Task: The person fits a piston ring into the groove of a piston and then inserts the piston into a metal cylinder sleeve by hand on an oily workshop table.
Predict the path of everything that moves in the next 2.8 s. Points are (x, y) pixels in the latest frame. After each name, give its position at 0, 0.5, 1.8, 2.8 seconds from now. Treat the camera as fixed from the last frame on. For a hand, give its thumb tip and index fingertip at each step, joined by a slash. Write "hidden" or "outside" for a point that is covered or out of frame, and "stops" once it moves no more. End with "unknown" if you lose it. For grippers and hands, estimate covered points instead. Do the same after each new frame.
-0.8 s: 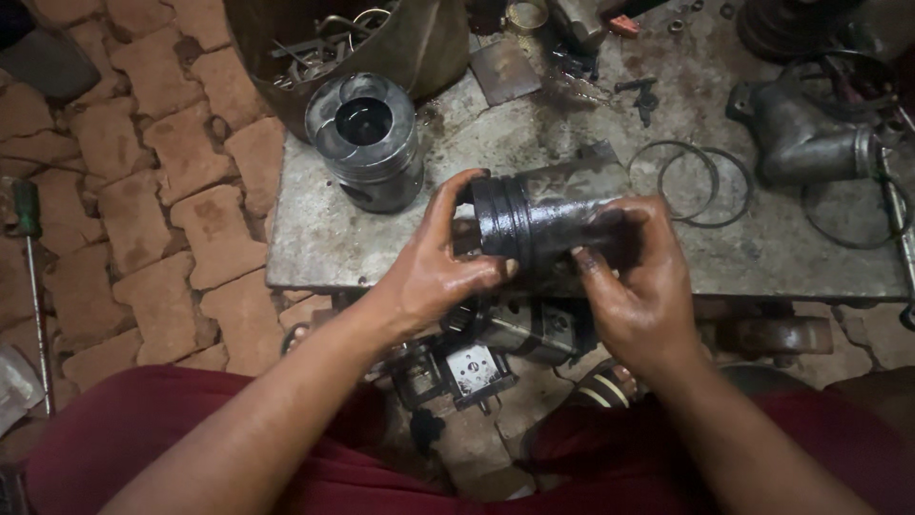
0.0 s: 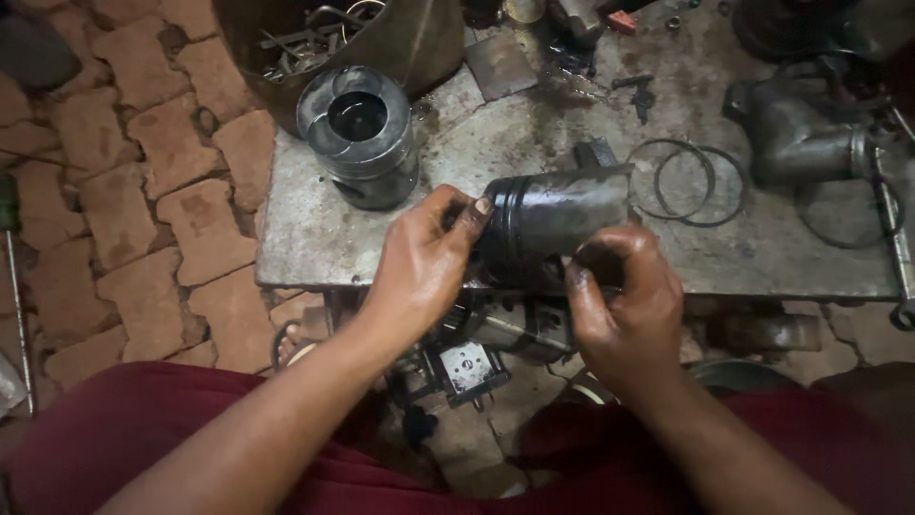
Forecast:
dark oily piston with ring grooves: (558, 223) (552, 229) (655, 154) (493, 192)
left hand: (474, 214)/(472, 227) (459, 218)/(471, 230) (609, 178)/(572, 72) (506, 213)/(451, 119)
right hand: (579, 266)/(597, 244) (580, 265)/(598, 239) (697, 165)/(763, 100) (646, 119)/(720, 39)

